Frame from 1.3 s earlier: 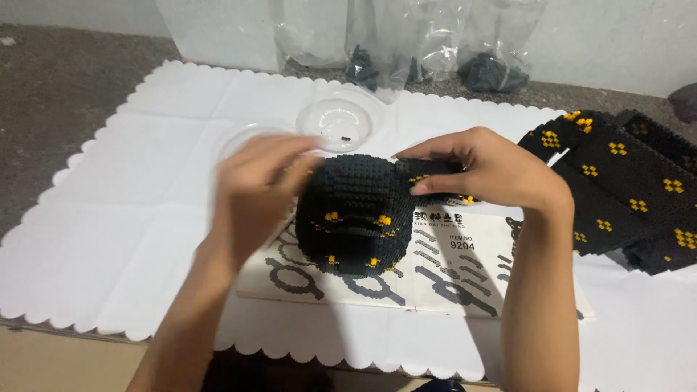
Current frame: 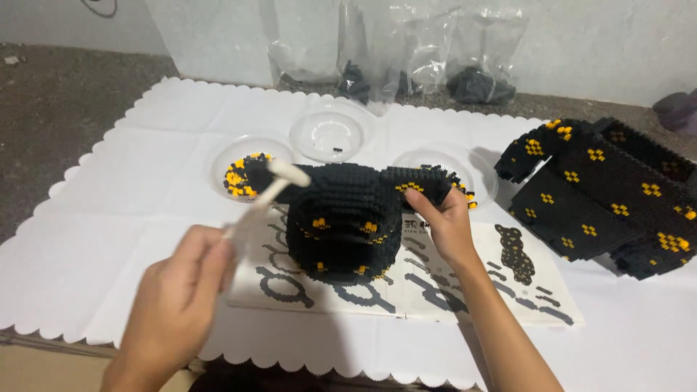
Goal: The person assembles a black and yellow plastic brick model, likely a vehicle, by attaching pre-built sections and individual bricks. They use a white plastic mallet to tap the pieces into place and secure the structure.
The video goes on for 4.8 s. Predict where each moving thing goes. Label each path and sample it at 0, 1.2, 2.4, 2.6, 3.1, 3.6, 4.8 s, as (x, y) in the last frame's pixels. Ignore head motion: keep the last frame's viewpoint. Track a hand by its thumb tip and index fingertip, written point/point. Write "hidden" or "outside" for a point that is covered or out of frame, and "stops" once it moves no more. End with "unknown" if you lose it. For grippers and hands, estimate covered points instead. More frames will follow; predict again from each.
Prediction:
white plastic mallet: (261, 201) (347, 183) (359, 171) (354, 185) (366, 143) (369, 142) (359, 148)
left hand: (221, 249)/(230, 263) (321, 181)/(325, 182) (320, 184)/(318, 193) (324, 194)/(315, 213) (329, 188)/(320, 214) (331, 186)/(339, 168) (321, 183)/(315, 198)
right hand: (408, 192)/(422, 206) (414, 196)/(410, 182) stops

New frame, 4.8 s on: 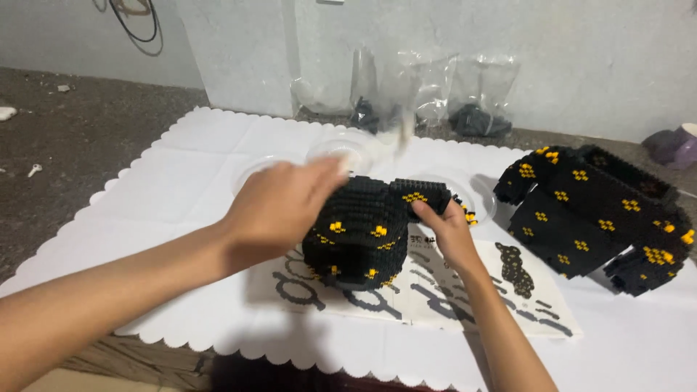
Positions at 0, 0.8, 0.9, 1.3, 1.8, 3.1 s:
white plastic mallet: (372, 150) (362, 184) (370, 135) (401, 161) (413, 155) (257, 211)
left hand: (342, 174)/(334, 194) (342, 173)/(345, 166) (345, 180)/(347, 181) (365, 180)/(357, 191) (368, 180)/(385, 179) (248, 223)/(255, 217)

